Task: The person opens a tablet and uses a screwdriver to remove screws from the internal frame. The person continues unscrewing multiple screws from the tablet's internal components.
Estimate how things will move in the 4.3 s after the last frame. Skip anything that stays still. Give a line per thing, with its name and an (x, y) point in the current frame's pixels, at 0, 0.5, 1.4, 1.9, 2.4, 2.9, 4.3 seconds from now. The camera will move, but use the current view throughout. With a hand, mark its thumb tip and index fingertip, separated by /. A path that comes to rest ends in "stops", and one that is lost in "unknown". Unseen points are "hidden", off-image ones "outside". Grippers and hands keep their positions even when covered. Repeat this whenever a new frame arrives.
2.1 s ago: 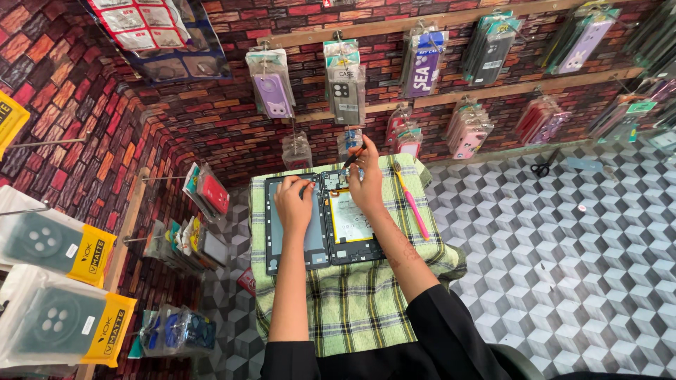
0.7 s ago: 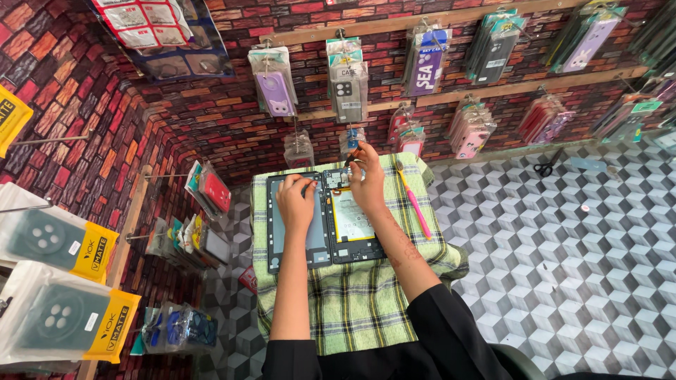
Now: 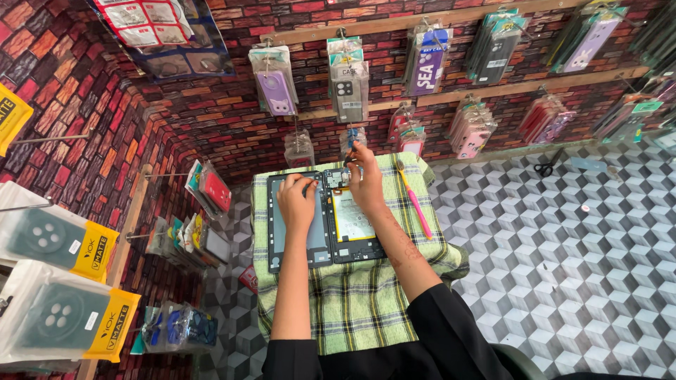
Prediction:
right hand: (349, 162)/(355, 139) (350, 164)/(355, 141) (346, 162)/(356, 139) (355, 161)/(370, 135) (354, 162)/(365, 137) (346, 164)/(359, 142) (353, 161)/(366, 136)

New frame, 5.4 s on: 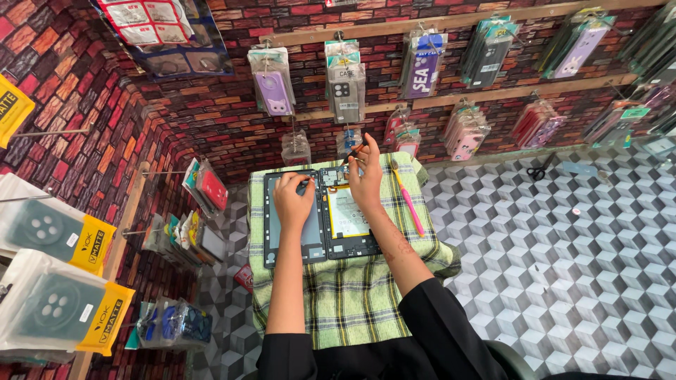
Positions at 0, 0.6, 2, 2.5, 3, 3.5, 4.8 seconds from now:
left hand: (313, 180)/(308, 180) (312, 181)/(308, 180) (312, 180)/(309, 180) (312, 180)/(309, 180) (312, 181)/(308, 180) (311, 179)/(309, 176) (334, 169)/(335, 165)
right hand: (352, 158)/(367, 134) (348, 158)/(361, 134) (350, 161)/(361, 141) (349, 161)/(359, 141) (350, 161)/(361, 138) (355, 162)/(362, 141) (362, 157)/(381, 143)

